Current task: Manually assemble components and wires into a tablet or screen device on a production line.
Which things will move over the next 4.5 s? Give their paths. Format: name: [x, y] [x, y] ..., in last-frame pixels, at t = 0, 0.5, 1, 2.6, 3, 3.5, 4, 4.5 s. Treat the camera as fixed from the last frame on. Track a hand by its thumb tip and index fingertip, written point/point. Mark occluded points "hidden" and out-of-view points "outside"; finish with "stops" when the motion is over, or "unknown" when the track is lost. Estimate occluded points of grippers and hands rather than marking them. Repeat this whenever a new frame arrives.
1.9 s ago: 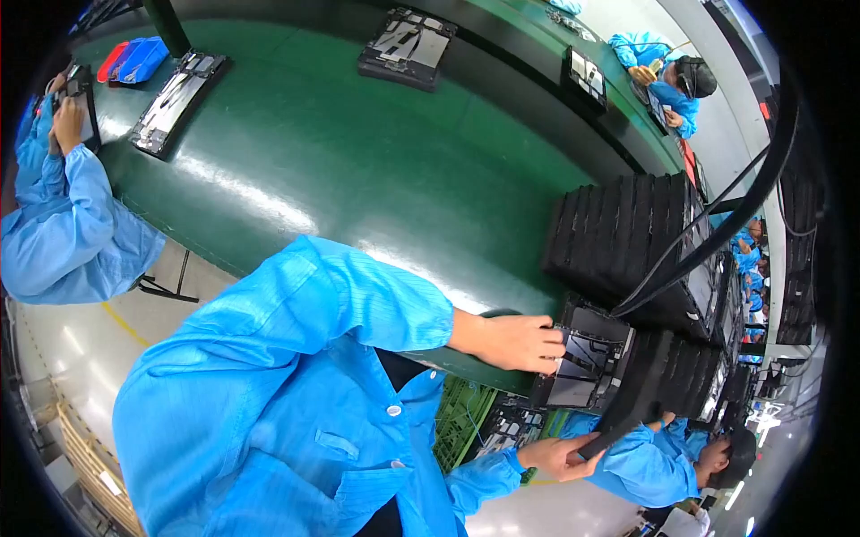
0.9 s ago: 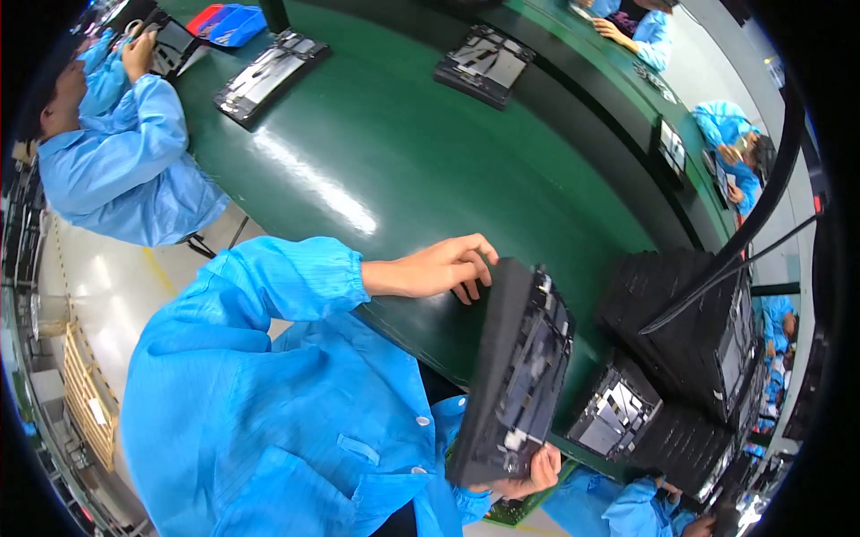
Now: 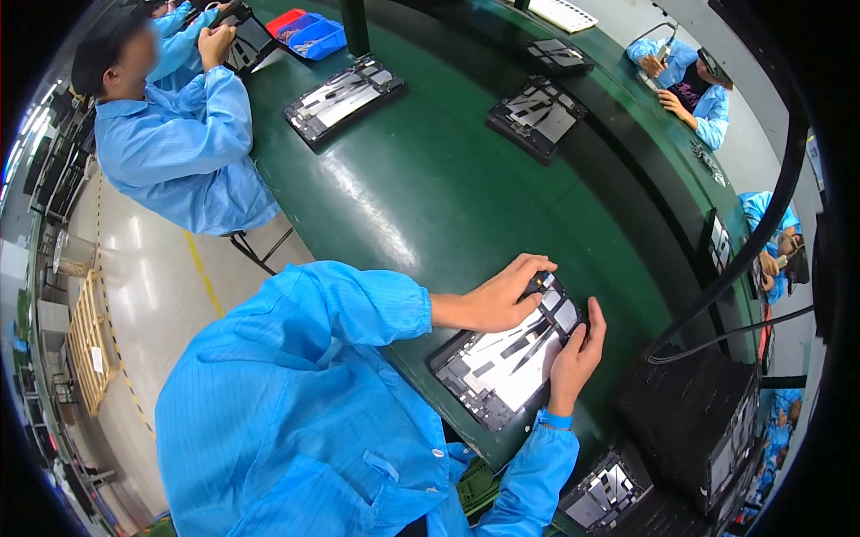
left hand: [538, 294]/[552, 264] [507, 302]/[549, 286] [500, 310]/[554, 290] [473, 338]/[497, 339] [487, 323]/[507, 311] [489, 322]/[512, 306] [496, 324]/[518, 318] [490, 317]/[514, 307]
right hand: [585, 324]/[594, 299] [556, 309]/[561, 301] [550, 310]/[559, 309] [544, 323]/[552, 320] [543, 326]/[550, 322] [542, 320]/[547, 316] [541, 328]/[548, 323] [536, 334]/[545, 328]

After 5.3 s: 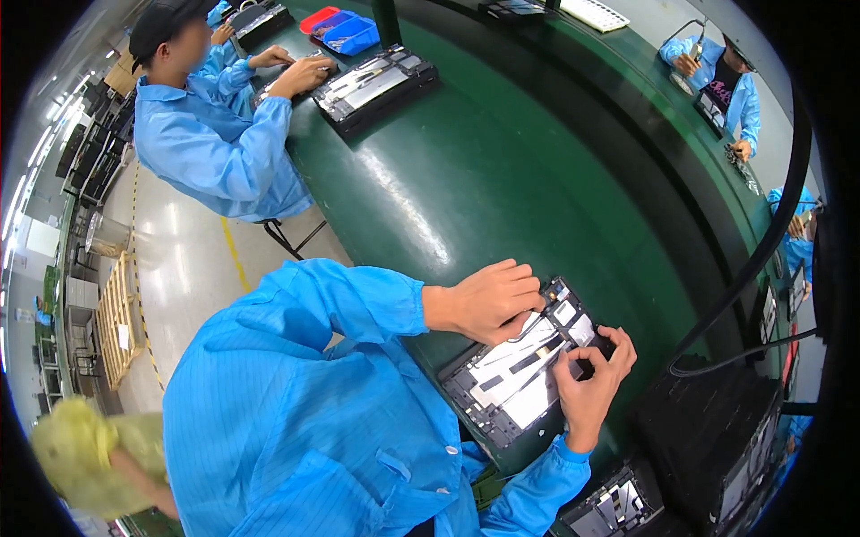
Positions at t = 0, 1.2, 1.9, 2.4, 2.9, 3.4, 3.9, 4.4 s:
left hand: [518, 314]/[535, 307] [520, 356]/[540, 347] [530, 385]/[552, 376] [522, 381]/[558, 375] [522, 381]/[555, 376] [530, 375]/[552, 368] [538, 367]/[557, 364] [539, 368]/[555, 365]
right hand: [564, 359]/[574, 363] [585, 371]/[589, 371] [585, 368]/[588, 369] [584, 366]/[588, 367] [584, 364]/[587, 365] [586, 340]/[592, 339] [580, 333]/[587, 331] [578, 360]/[602, 319]

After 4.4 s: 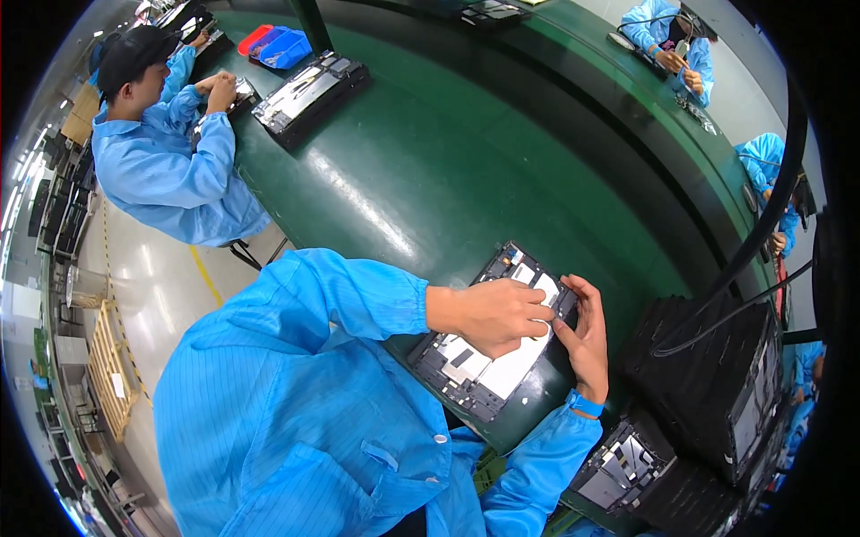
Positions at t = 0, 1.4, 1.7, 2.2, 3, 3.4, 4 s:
left hand: [514, 337]/[529, 332] [455, 302]/[467, 300] [435, 329]/[445, 328] [435, 334]/[441, 333] [432, 338]/[442, 335] [439, 337]/[443, 333] [449, 318]/[461, 310]
right hand: [552, 323]/[569, 278] [537, 317]/[542, 296] [483, 329]/[488, 319] [476, 327]/[482, 317] [484, 332]/[484, 325] [482, 317]/[485, 310] [486, 301]/[491, 299]

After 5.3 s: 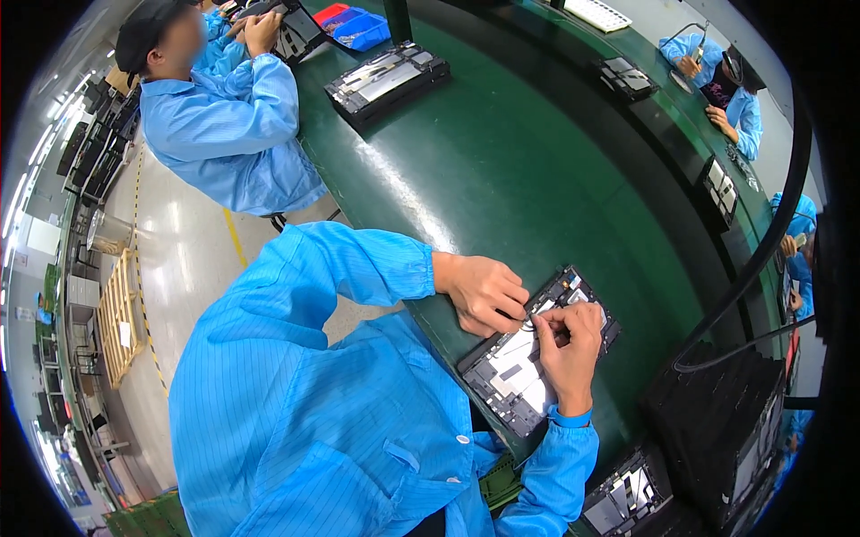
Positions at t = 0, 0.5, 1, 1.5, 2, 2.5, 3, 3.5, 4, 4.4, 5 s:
open tablet assembly with ribbon cables: [536, 352] [534, 352] [534, 354] [534, 353] [531, 353] [529, 353] [530, 354] [528, 356] [527, 358] [551, 347] [621, 222]
left hand: [499, 327]/[513, 324] [505, 324]/[515, 321] [512, 314]/[520, 309] [518, 304]/[529, 302] [526, 301]/[533, 296] [529, 294]/[540, 292] [524, 290]/[545, 294] [526, 293]/[545, 296] [529, 292]/[541, 297] [486, 370]/[514, 376] [590, 262]/[615, 260]
right hand: [537, 320]/[545, 323] [541, 313]/[550, 311] [546, 305]/[553, 299] [555, 299]/[556, 290] [557, 291]/[563, 285] [559, 292]/[565, 294] [560, 296]/[572, 278] [563, 295]/[575, 279] [563, 293]/[574, 275] [583, 380]/[598, 368] [578, 514]/[612, 508]

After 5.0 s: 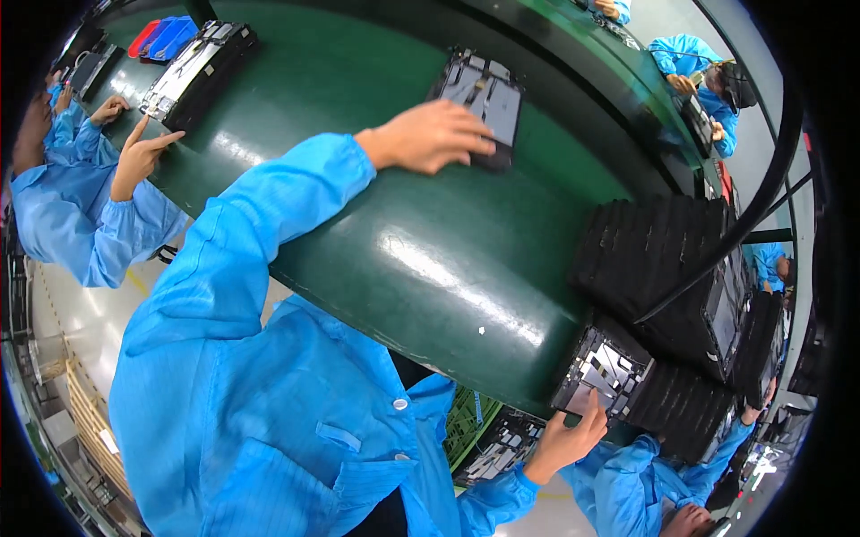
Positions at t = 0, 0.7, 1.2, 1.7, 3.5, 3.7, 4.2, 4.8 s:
open tablet assembly with ribbon cables: [477, 107] [341, 2] stops
open tablet assembly with ribbon cables: [603, 372] [608, 364] [607, 360] [585, 389] [429, 290] stops
left hand: [463, 159]/[489, 148] [435, 114]/[454, 111] [438, 116]/[455, 115] [448, 166]/[468, 165] [419, 235]/[471, 202] [418, 236]/[472, 206] [421, 237]/[480, 213] [423, 239]/[460, 203]
right hand: [567, 407]/[597, 391] [574, 377]/[606, 374] [591, 400]/[627, 371] [539, 458]/[568, 450] [468, 224]/[476, 220] [468, 223]/[477, 221] [468, 230]/[479, 230] [470, 250]/[478, 246]

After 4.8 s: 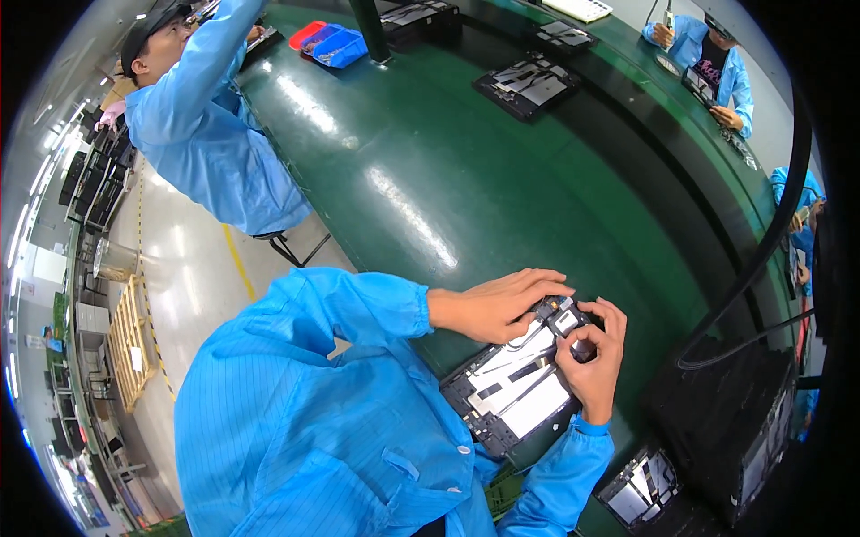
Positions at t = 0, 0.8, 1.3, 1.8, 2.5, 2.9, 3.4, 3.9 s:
left hand: [524, 322]/[569, 298] [513, 334]/[535, 328] [512, 319]/[540, 298] [514, 344]/[542, 336] [517, 333]/[540, 323] [523, 334]/[541, 321] [521, 324]/[533, 320] [521, 353]/[541, 354]

